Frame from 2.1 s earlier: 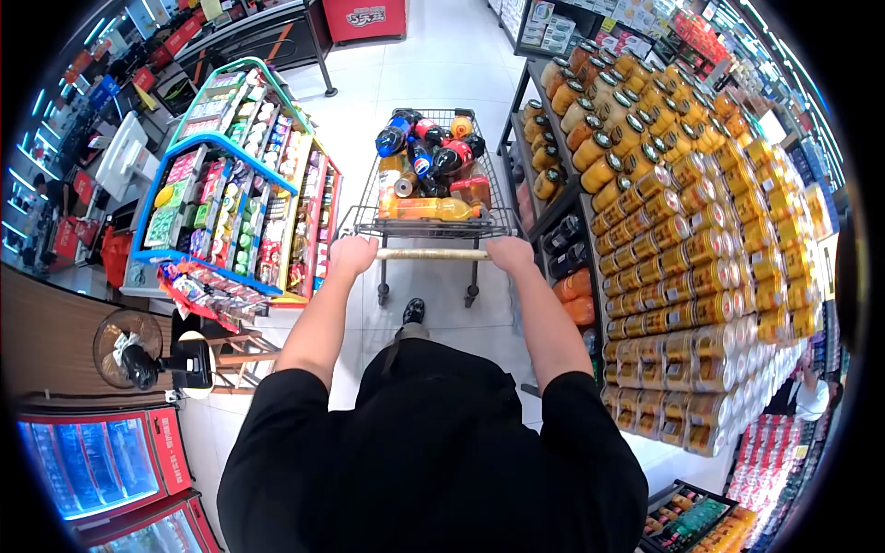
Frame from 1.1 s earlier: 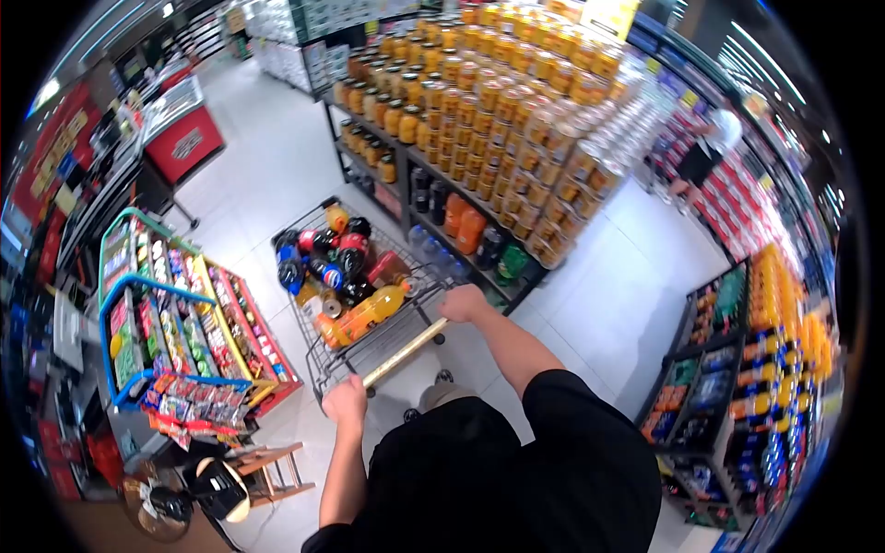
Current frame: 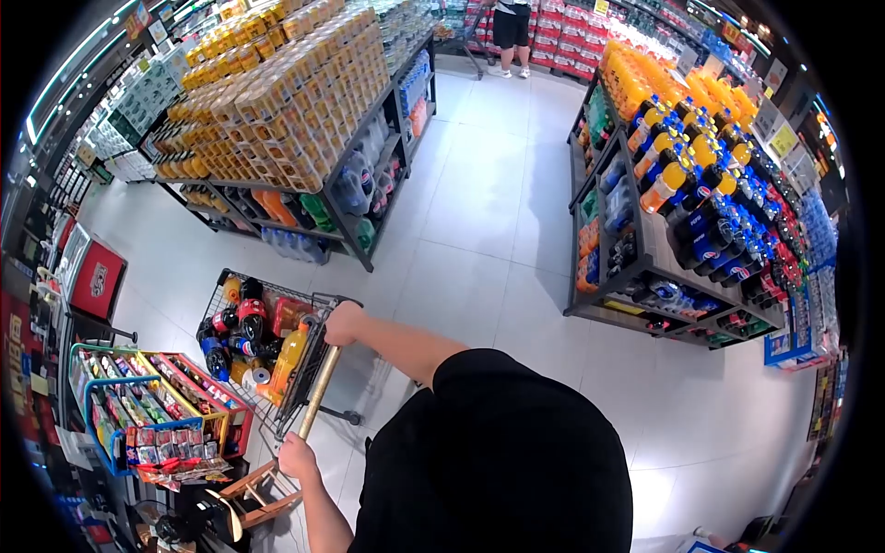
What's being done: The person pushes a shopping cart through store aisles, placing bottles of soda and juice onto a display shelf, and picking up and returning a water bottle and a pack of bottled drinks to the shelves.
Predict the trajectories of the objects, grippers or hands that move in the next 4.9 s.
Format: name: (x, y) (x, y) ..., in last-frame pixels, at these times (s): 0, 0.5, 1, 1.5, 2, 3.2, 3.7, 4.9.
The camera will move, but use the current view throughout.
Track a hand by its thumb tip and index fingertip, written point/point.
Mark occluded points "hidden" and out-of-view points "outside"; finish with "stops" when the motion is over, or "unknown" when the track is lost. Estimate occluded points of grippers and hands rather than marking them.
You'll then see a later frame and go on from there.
metal shopping cart: (268, 351) (327, 395) (376, 424) (430, 442) (518, 458) (663, 439) (702, 431) (740, 410)
left hand: (287, 434)/(296, 448) (360, 478)/(370, 489) (417, 510)/(423, 518) (480, 524)/(480, 528) (576, 518)/(572, 522) (700, 465)/(696, 470) (731, 453)/(727, 457) (760, 440)/(758, 442)
right hand: (333, 336)/(343, 335) (408, 374)/(419, 367) (467, 410)/(477, 401) (533, 421)/(532, 415) (605, 418)/(600, 411) (713, 385)/(709, 381) (741, 384)/(736, 378) (772, 381)/(769, 379)

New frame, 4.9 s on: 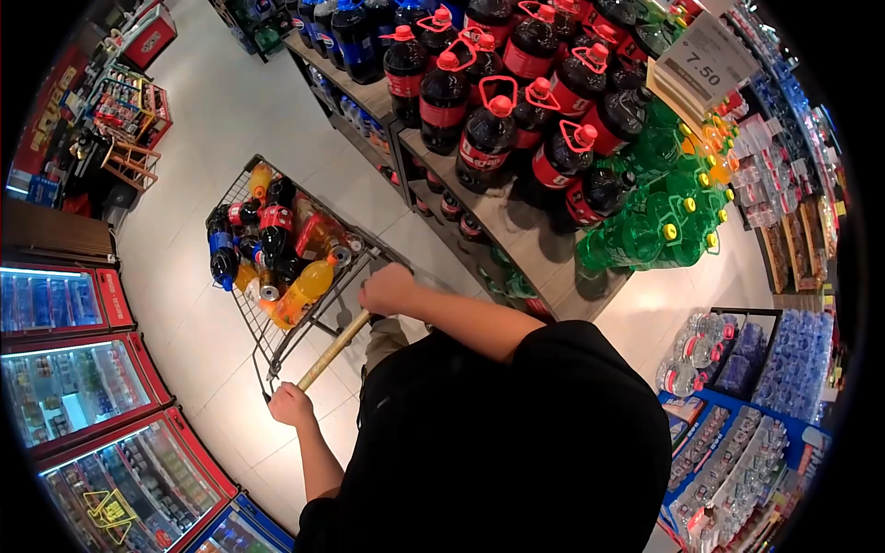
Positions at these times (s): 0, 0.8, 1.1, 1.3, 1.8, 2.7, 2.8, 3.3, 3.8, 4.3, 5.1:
metal shopping cart: (290, 270) (333, 292) (332, 292) (331, 289) (329, 292) (311, 300) stops
large red-label Coca-Cola bottle: (277, 224) (299, 258) (299, 258) (294, 271) (280, 307) (407, 380) (417, 360) (390, 380) (362, 412) (380, 390) (515, 284)
left hand: (284, 382)/(292, 394) (324, 288)/(304, 294) (315, 287)/(311, 299) (308, 300)/(306, 313) (278, 324)/(267, 331) (386, 444)/(346, 356) (381, 453)/(231, 395) (455, 427)/(331, 363) (353, 463)/(386, 366) (423, 467)/(331, 384) (527, 331)/(491, 273)
right hand: (369, 298)/(381, 300) (420, 337)/(440, 340) (422, 336)/(443, 340) (422, 335)/(442, 339) (416, 331)/(436, 334) (416, 418)/(371, 325) (431, 405)/(376, 301) (421, 398)/(376, 299) (400, 455)/(379, 349) (412, 418)/(376, 326) (508, 331)/(542, 245)

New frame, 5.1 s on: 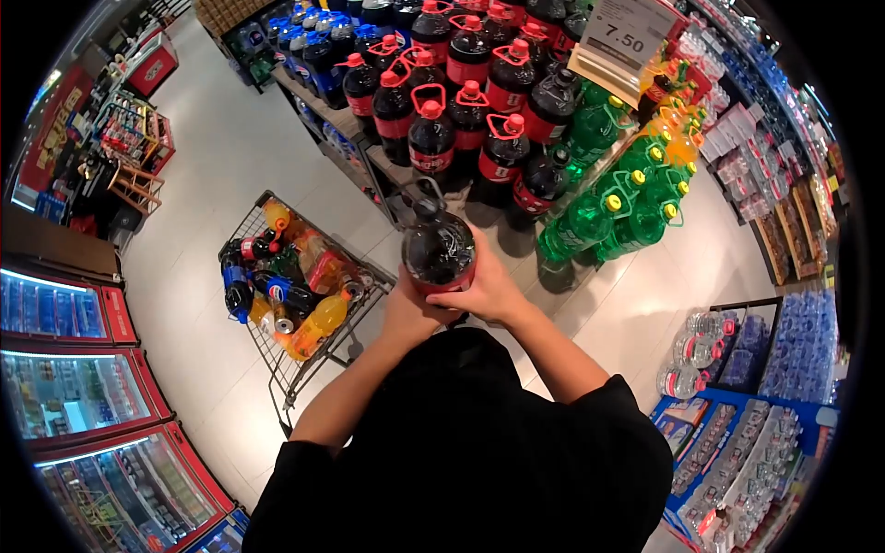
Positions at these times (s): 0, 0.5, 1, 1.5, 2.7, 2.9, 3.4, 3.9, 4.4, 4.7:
metal shopping cart: (301, 297) (301, 297) (301, 297) (301, 297) (289, 302) (281, 298) (248, 277) (229, 236) (225, 194) (223, 172)
large red-label Coca-Cola bottle: (440, 259) (500, 225) (505, 221) stops
left hand: (462, 307)/(424, 255) (501, 244)/(478, 208) (519, 236)/(484, 200) (449, 259)/(444, 234) (276, 413)/(278, 422) (261, 406)/(263, 414) (210, 371)/(213, 380) (190, 307)/(193, 318) (190, 248)/(192, 259) (193, 221)/(195, 230)
right hand: (431, 299)/(458, 219) (492, 245)/(520, 201) (505, 247)/(529, 221) (482, 284)/(490, 285) (344, 339)/(365, 339) (325, 339)/(342, 341) (267, 324)/(279, 329) (248, 255)/(258, 259) (250, 190)/(261, 194) (248, 167)/(261, 171)

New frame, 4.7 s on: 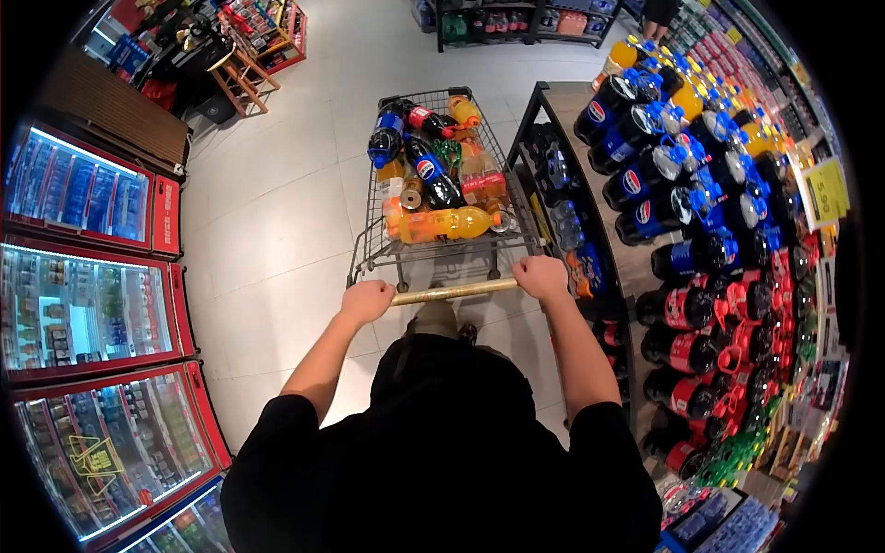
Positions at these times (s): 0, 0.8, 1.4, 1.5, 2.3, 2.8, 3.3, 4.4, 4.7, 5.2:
metal shopping cart: (436, 196) (439, 159) (451, 139) stops
large blue-label Pepsi bottle: (386, 137) (387, 101) (448, 119) (477, 104) (630, 145) (610, 146) (628, 157) (659, 266) (671, 265) (675, 265)
left hand: (389, 285)/(384, 294) (389, 88)/(374, 101) (483, 16)/(467, 32) (537, 5)/(512, 17) (640, 159)/(624, 128) (608, 127)/(621, 162) (626, 198)/(612, 123) (647, 285)/(653, 253) (664, 283)/(670, 251) (649, 268)/(651, 254)
right hand: (517, 265)/(526, 276) (519, 207)/(527, 218) (475, 156)/(486, 86) (491, 132)/(520, 60) (699, 138)/(671, 116) (679, 142)/(650, 129) (653, 150)/(644, 136) (651, 276)/(678, 286) (641, 289)/(648, 290) (614, 267)/(610, 262)

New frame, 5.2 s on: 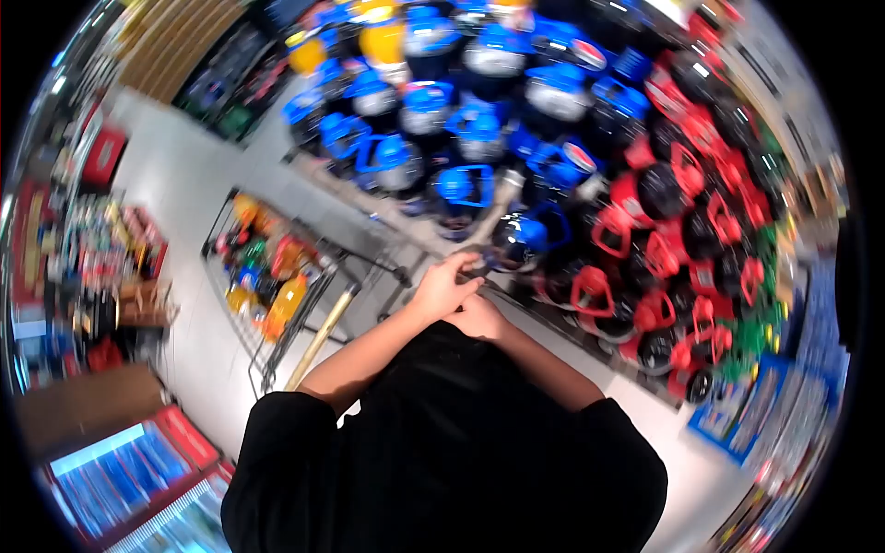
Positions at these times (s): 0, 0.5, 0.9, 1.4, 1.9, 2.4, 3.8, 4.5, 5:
metal shopping cart: (274, 283) (274, 283) (265, 290) (236, 289) (220, 281) (202, 282) (184, 268) (168, 249) (168, 235)
left hand: (480, 282)/(474, 259) (272, 379)/(265, 380) (269, 396)/(274, 403) (228, 387)/(232, 393) (195, 371)/(199, 377) (172, 360)/(174, 366) (131, 310)/(129, 310) (121, 280)/(121, 274) (123, 251)/(124, 248)
right hand: (442, 313)/(442, 300) (345, 340)/(316, 313) (336, 325)/(340, 319) (288, 359)/(295, 344) (249, 360)/(252, 351) (219, 367)/(223, 361) (156, 349)/(160, 347) (140, 319)/(144, 318) (132, 304)/(138, 307)

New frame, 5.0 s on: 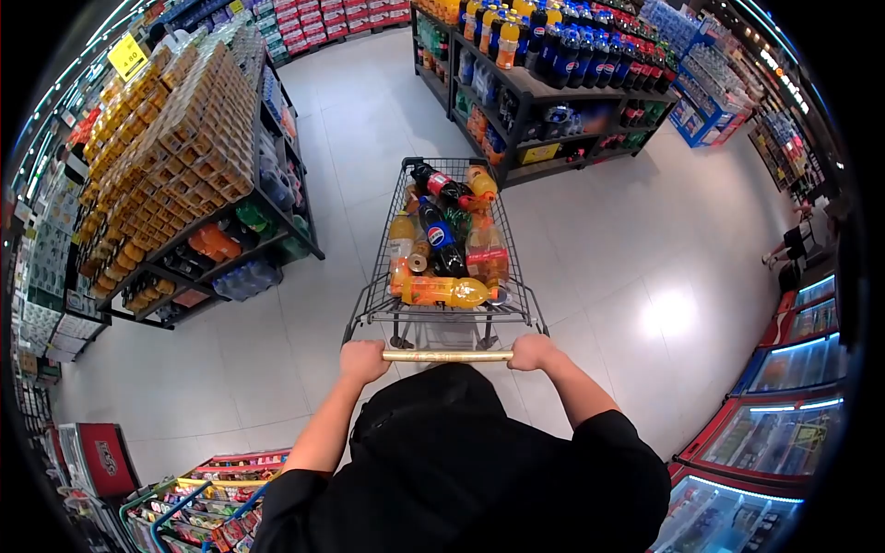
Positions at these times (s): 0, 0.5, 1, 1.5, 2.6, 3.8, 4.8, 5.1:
metal shopping cart: (445, 259) (439, 256) (439, 243) (455, 227) (525, 185) (567, 158) (565, 141) (565, 141)
Pepsi and orange soda twin pack: (440, 238) (440, 238) (440, 238) (440, 238) (440, 238) (572, 177) (566, 103) (561, 58)
left hand: (389, 357)/(379, 356) (358, 343)/(349, 339) (335, 298)/(328, 293) (350, 248)/(347, 244) (445, 173)/(441, 172) (490, 137)/(485, 136) (520, 99)/(528, 100) (536, 71)/(557, 62)
right hand: (516, 364)/(522, 359) (484, 374)/(490, 373) (436, 363)/(445, 367) (428, 331)/(436, 339) (503, 247)/(509, 256) (571, 165)/(592, 186) (558, 110)/(580, 109) (549, 56)/(575, 62)

